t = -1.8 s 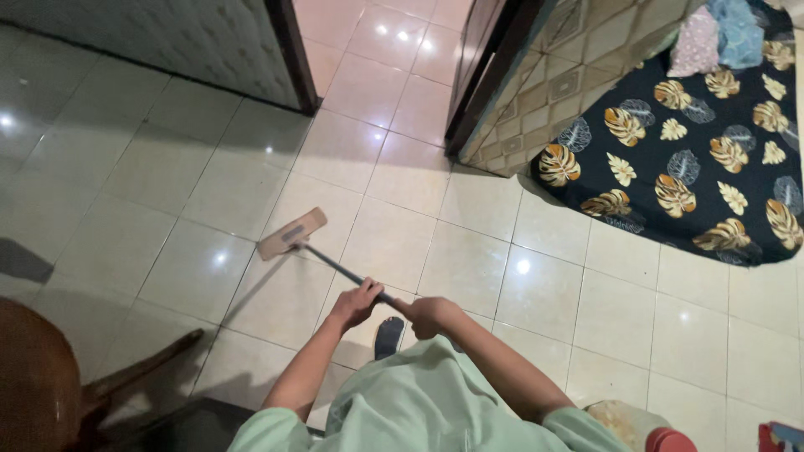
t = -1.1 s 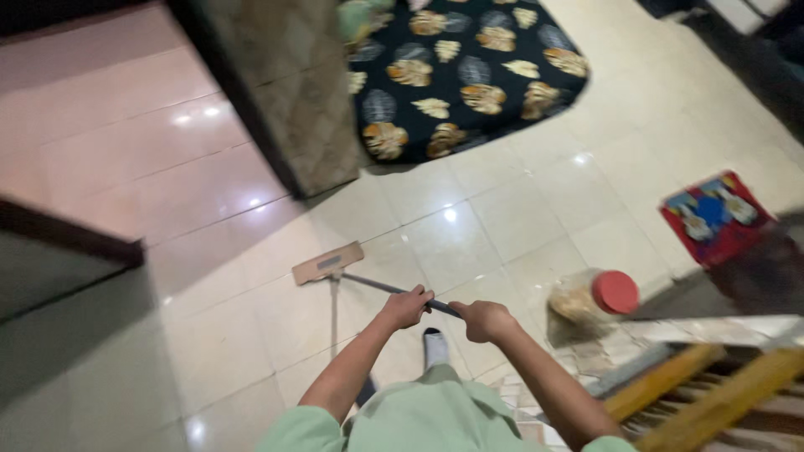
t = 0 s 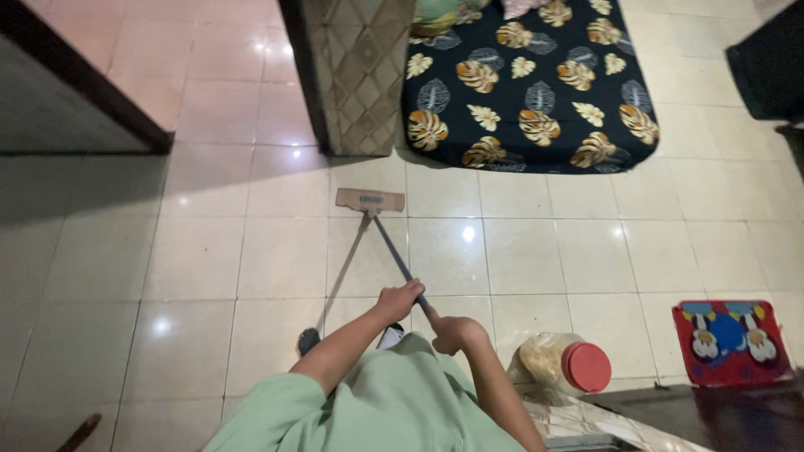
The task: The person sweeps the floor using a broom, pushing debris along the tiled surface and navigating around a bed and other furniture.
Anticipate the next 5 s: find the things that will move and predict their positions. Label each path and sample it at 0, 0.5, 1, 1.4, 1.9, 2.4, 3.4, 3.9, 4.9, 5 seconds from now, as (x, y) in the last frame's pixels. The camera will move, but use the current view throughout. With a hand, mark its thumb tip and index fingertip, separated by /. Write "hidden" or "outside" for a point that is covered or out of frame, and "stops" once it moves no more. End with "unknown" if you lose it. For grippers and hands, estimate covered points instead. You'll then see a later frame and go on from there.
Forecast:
broom with tan head and grey handle: (389, 245) (362, 253) (347, 247) (344, 224) (343, 231) (301, 247) (396, 208) (382, 202) (329, 204) (318, 205)
left hand: (417, 299)/(420, 292) (402, 313)/(408, 305) (397, 287)/(399, 280) (395, 261)/(392, 253) (403, 243)/(396, 236) (363, 254)/(363, 250) (408, 254)/(413, 249) (402, 257)/(408, 246) (379, 238)/(377, 231) (370, 238)/(368, 229)
right hand: (440, 344)/(429, 303) (432, 364)/(421, 325) (429, 309)/(413, 291) (430, 268)/(408, 254) (441, 232)/(413, 229) (407, 240)/(377, 238) (416, 284)/(417, 261) (426, 286)/(419, 260) (412, 253)/(397, 230) (402, 253)/(384, 229)

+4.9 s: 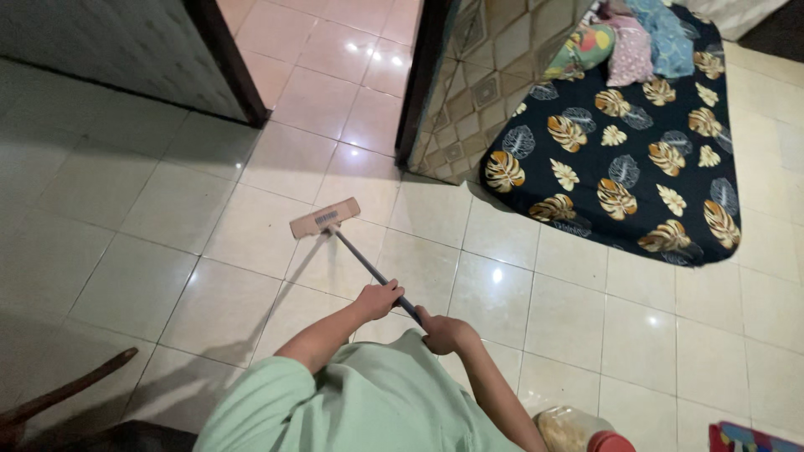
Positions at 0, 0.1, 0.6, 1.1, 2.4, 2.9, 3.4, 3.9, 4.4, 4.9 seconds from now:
broom with tan head and grey handle: (359, 257) (349, 255) (274, 246) (266, 243) (333, 236) (317, 235) (326, 261) (323, 244) (410, 263) (381, 240)
left hand: (398, 304)/(399, 295) (388, 301)/(390, 291) (332, 280)/(330, 270) (312, 275)/(315, 276) (350, 286)/(357, 284) (353, 275)/(356, 267) (378, 271)/(379, 269) (374, 271)/(381, 270) (406, 302)/(412, 307) (381, 289)/(388, 285)
right hand: (428, 340)/(419, 308) (417, 337)/(407, 303) (360, 301)/(345, 277) (334, 302)/(328, 282) (370, 330)/(370, 295) (385, 300)/(369, 271) (423, 272)/(404, 261) (418, 283)/(407, 267) (407, 341)/(419, 330) (384, 331)/(395, 309)

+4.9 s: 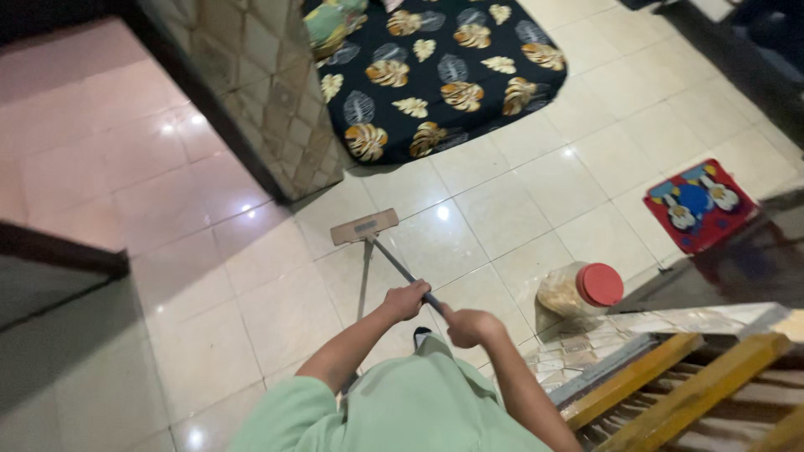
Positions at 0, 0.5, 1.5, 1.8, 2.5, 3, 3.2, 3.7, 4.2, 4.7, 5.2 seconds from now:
broom with tan head and grey handle: (392, 260) (362, 258) (357, 254) (347, 257) (378, 254) (398, 259) (377, 271) (372, 256) (333, 249) (304, 249) (296, 272)
left hand: (423, 302)/(425, 294) (403, 285)/(403, 275) (407, 249)/(403, 244) (393, 252)/(394, 247) (412, 286)/(420, 283) (425, 306)/(429, 295) (410, 309)/(414, 298) (408, 286)/(411, 277) (387, 266)/(382, 257) (359, 247)/(349, 239) (352, 256)/(350, 253)
right hand: (458, 334)/(450, 308) (437, 303)/(440, 297) (458, 232)/(428, 233) (449, 235)/(414, 233) (464, 314)/(442, 288) (459, 343)/(442, 308) (453, 338)/(428, 306) (451, 311)/(422, 282) (432, 267)/(400, 256) (397, 235)/(364, 235) (393, 232)/(366, 235)

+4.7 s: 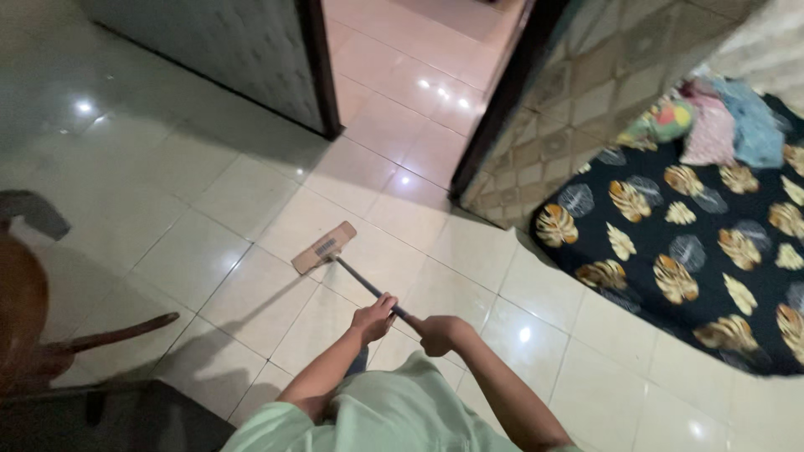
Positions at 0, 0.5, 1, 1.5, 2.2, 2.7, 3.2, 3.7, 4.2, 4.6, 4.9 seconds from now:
broom with tan head and grey handle: (357, 276) (333, 289) (427, 301) (447, 307) (414, 278) (391, 274) (330, 319) (369, 268) (443, 281) (418, 261) (411, 252)
left hand: (396, 314)/(395, 300) (384, 315)/(385, 310) (441, 347)/(445, 351) (443, 364)/(448, 357) (429, 326)/(431, 319) (427, 315)/(425, 305) (390, 332)/(388, 324) (402, 310)/(406, 305) (438, 331)/(446, 333) (423, 320)/(429, 315) (417, 304)/(421, 300)
right hand: (432, 343)/(408, 312) (431, 340)/(409, 317) (469, 410)/(469, 375) (447, 415)/(454, 387) (454, 372)/(450, 339) (470, 345)/(453, 321) (441, 338)/(414, 323) (449, 344)/(433, 317) (455, 381)/(460, 354) (440, 370)/(442, 334) (431, 350)/(433, 310)

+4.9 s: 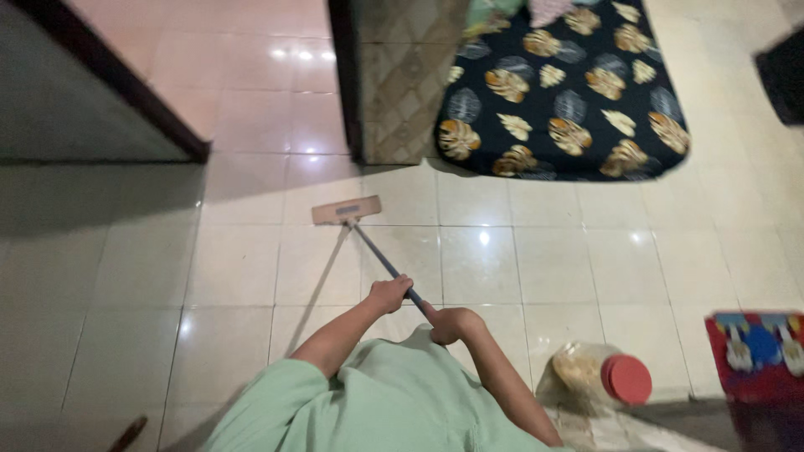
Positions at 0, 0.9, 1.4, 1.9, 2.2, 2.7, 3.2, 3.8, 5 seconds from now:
broom with tan head and grey handle: (376, 251) (387, 246) (358, 247) (300, 266) (307, 262) (412, 219) (581, 243) (611, 147) (796, 193)
left hand: (406, 294)/(407, 288) (431, 253)/(424, 242) (411, 256)/(407, 247) (357, 269)/(353, 263) (362, 261)/(361, 259) (446, 250)/(455, 244) (560, 287)/(567, 280) (604, 188)/(611, 183) (748, 226)/(761, 231)
right hand: (440, 334)/(424, 296) (473, 242)/(448, 236) (459, 254)/(432, 248) (402, 264)/(373, 262) (407, 260)/(393, 252) (489, 267)/(484, 256) (557, 305)/(566, 297) (621, 207)/(622, 197) (788, 249)/(790, 238)

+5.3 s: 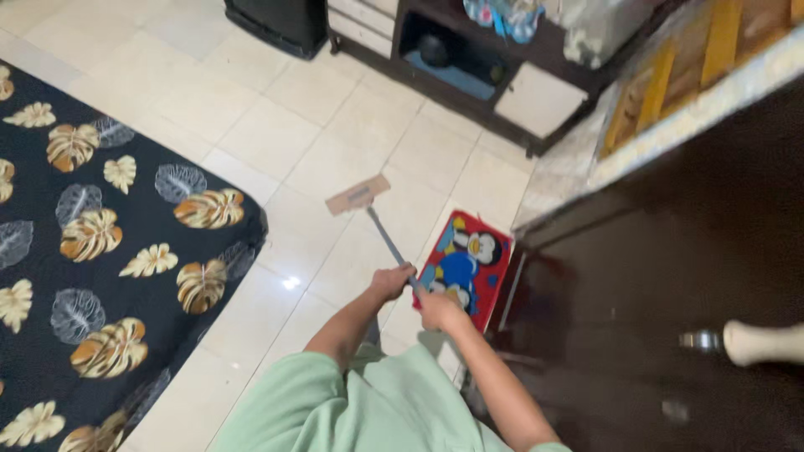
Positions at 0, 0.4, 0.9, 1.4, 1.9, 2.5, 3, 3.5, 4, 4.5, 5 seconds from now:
broom with tan head and grey handle: (384, 235) (439, 181) (472, 143) (489, 208) (471, 313) (504, 256) (572, 112) (550, 137) (534, 177) (493, 210) (478, 297)
left hand: (409, 276)/(414, 269) (468, 216)/(473, 212) (515, 169)/(516, 159) (537, 199)/(529, 197) (512, 283)/(503, 276) (537, 245)/(530, 237) (621, 124)/(603, 122) (586, 148)/(575, 143) (563, 173)/(553, 166) (528, 202)/(519, 198) (514, 255)/(506, 250)
right hand: (429, 309)/(419, 278) (501, 231)/(497, 216) (546, 179)/(530, 166) (588, 177)/(558, 175) (557, 260)/(523, 264) (599, 227)/(562, 229) (667, 109)/(647, 105) (640, 137)/(606, 127) (617, 155)/(578, 151) (569, 188)/(533, 187) (563, 221)/(524, 233)

